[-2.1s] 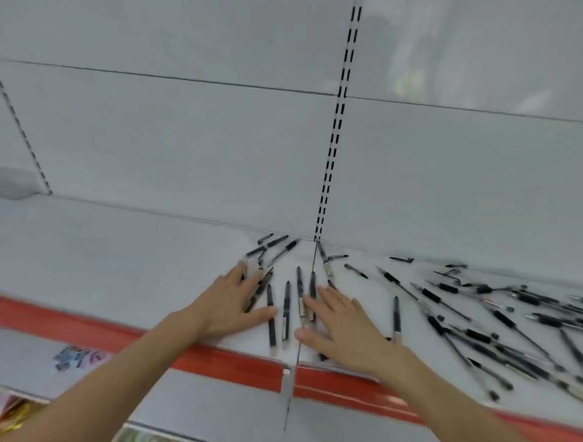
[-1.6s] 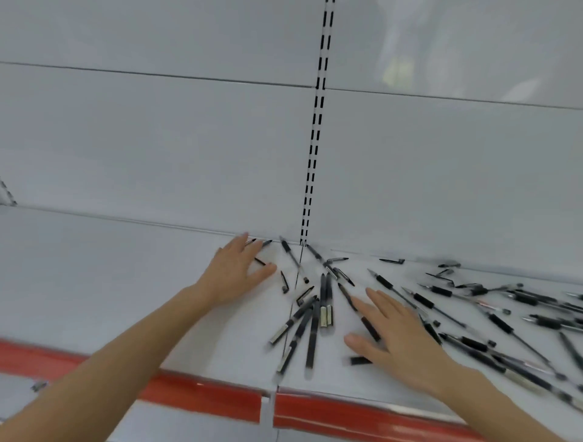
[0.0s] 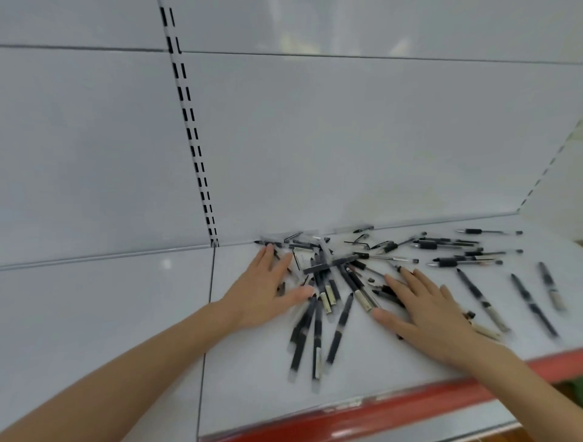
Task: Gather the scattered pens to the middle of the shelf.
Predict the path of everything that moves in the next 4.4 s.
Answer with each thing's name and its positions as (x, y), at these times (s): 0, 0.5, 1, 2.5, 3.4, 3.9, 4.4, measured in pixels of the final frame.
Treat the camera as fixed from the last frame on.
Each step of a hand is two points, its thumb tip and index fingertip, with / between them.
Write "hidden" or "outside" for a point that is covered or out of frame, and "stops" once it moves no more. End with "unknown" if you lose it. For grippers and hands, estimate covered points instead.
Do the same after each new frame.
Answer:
pile of black pens and caps: (355, 283) (361, 283) (392, 280) (406, 275) (404, 274) (429, 268) (430, 267)
left hand: (313, 288)/(292, 245) (367, 321)/(343, 255) (419, 318)/(387, 261) (386, 247)/(355, 226) (439, 273)/(389, 238) (450, 259)/(398, 235) (446, 259)/(396, 235)
right hand: (376, 312)/(381, 268) (374, 289)/(384, 258) (471, 292)/(479, 271) (429, 283)/(414, 248) (437, 235)/(436, 220) (469, 220)/(464, 220) (468, 219)/(468, 223)

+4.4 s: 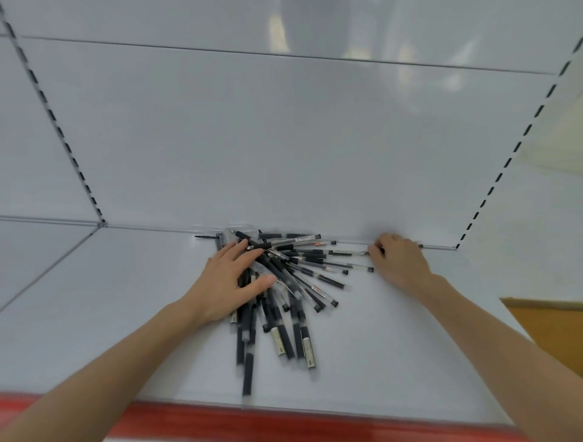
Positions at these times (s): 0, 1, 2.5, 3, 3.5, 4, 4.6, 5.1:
pile of black pens and caps: (275, 284) (272, 287) (245, 272) (253, 279) (251, 282) (257, 289) (261, 294) (264, 297)
left hand: (273, 277)/(264, 245) (275, 275)/(260, 242) (246, 289)/(225, 247) (240, 264)/(215, 240) (254, 271)/(239, 232) (273, 282)/(263, 241) (224, 240)/(210, 224) (235, 233)/(228, 230)
right hand: (374, 244)/(380, 249) (304, 280)/(310, 266) (258, 305)/(280, 264) (272, 246)/(290, 229) (268, 270)/(284, 249) (261, 297)/(275, 271) (282, 239)/(295, 229) (286, 233)/(294, 229)

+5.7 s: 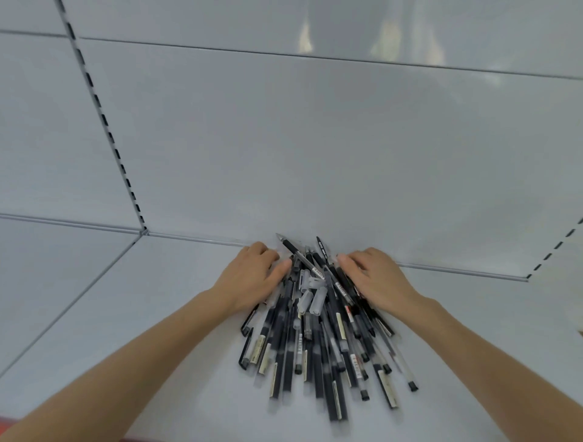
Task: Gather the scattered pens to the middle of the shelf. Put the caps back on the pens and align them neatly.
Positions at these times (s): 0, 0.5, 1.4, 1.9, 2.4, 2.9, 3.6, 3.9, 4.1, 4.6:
pile of black pens and caps: (314, 324) (313, 322) (317, 325) (324, 324) (322, 314) (317, 315) stops
black gel pen with label: hidden hidden hidden hidden hidden hidden (340, 293) (374, 292) (392, 309) (404, 317)
translucent pen cap: hidden hidden hidden hidden hidden hidden (272, 289) (283, 285) (290, 281) (323, 276)
left hand: (289, 259)/(281, 260) (271, 248)/(262, 250) (316, 285)/(296, 256) (320, 413)/(315, 299) (324, 403)/(319, 301) (309, 320)/(295, 286) (270, 279)/(271, 280) (291, 280)/(283, 276) (290, 271)/(283, 275) (310, 278)/(322, 276)
right hand: (341, 256)/(340, 273) (354, 255)/(355, 267) (334, 284)/(338, 261) (331, 435)/(344, 308) (340, 389)/(342, 297) (348, 319)/(346, 295) (326, 260)/(334, 271) (362, 257)/(358, 270) (371, 275)/(367, 286) (370, 300)/(357, 297)

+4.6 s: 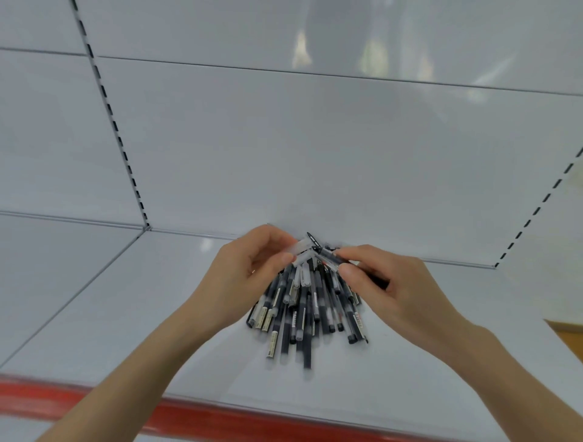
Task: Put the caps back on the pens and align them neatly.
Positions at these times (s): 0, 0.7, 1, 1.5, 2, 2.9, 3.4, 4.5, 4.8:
black gel pen with label: (357, 268) (376, 297) (364, 305) (267, 349) (173, 311) (150, 307) stops
black gel pen with label: hidden hidden hidden hidden hidden (269, 299) (278, 293) (254, 274) (248, 276)
translucent pen cap: (300, 246) (316, 264) (316, 258) (260, 277) (197, 272) (209, 282) stops
translucent pen cap: hidden hidden hidden hidden hidden (316, 274) (313, 264) (300, 251) (287, 252)
left hand: (292, 253)/(300, 249) (314, 258)/(317, 243) (314, 247)/(312, 237) (259, 260)/(264, 256) (209, 264)/(205, 263) (279, 304)/(260, 305) (283, 298)/(266, 309) (269, 273)/(277, 271) (256, 276)/(260, 278)
right hand: (339, 268)/(329, 266) (339, 283)/(332, 290) (335, 280)/(331, 302) (328, 288)/(329, 302) (297, 268)/(307, 283) (315, 276)/(314, 277) (312, 263)/(312, 266) (312, 242)/(299, 239) (296, 245)/(289, 243)

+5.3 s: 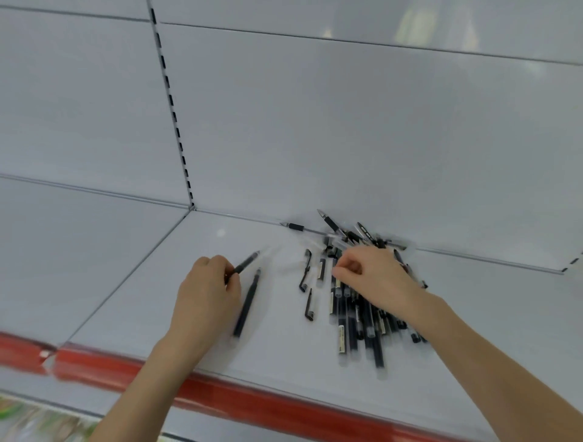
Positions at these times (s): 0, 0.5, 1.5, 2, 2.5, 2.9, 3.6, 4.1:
black gel pen with label: hidden (345, 293) (385, 244) (358, 252) (345, 268) (266, 312) (269, 323) (269, 323)
black gel pen with label: hidden hidden hidden hidden hidden (335, 288) (384, 281) (397, 247)
translucent pen cap: hidden hidden (308, 216) (317, 217) (312, 231) (273, 271) (269, 281) hidden
translucent pen cap: hidden hidden hidden hidden hidden hidden (327, 237) (331, 224)
left hand: (232, 268)/(232, 272) (240, 268)/(236, 261) (312, 201)/(316, 196) (314, 199)/(313, 197) (309, 213)/(305, 209) (283, 249)/(282, 242) (318, 240)/(317, 238) (327, 216)/(346, 205)
right hand: (331, 266)/(333, 271) (346, 280)/(362, 282) (388, 266)/(380, 278) (353, 266)/(355, 281) (346, 255)/(343, 279) (320, 274)/(350, 286) (373, 273)/(379, 282) (386, 250)/(384, 256)

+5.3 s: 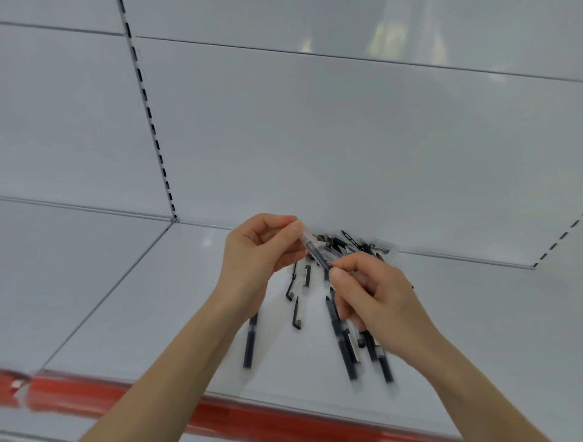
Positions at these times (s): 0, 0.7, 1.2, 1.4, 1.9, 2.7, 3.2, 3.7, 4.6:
black gel pen with label: (335, 278) (264, 323) (281, 326) stops
black gel pen with label: hidden (344, 327) (379, 311) (389, 305) (348, 287) (379, 279) (360, 292) (354, 287) (252, 336)
translucent pen cap: (307, 240) (264, 278) hidden hidden hidden hidden hidden hidden hidden
translucent pen cap: hidden hidden (337, 259) (342, 249) (318, 229) (325, 241) (324, 246) (321, 241) hidden
left hand: (300, 225)/(299, 224) (272, 258)/(268, 253) (336, 262)/(336, 255) (345, 246)/(341, 251) (314, 225)/(325, 208) (317, 234)/(331, 223) (322, 229)/(330, 220) (316, 224)/(324, 213) (322, 248)/(322, 248)
right hand: (327, 268)/(326, 280) (327, 317)/(349, 331) (377, 295)/(383, 310) (381, 290)/(382, 302) (338, 285)/(338, 302) (363, 268)/(365, 286) (351, 279)/(343, 299) (337, 256)/(331, 283) (364, 289)/(364, 291)

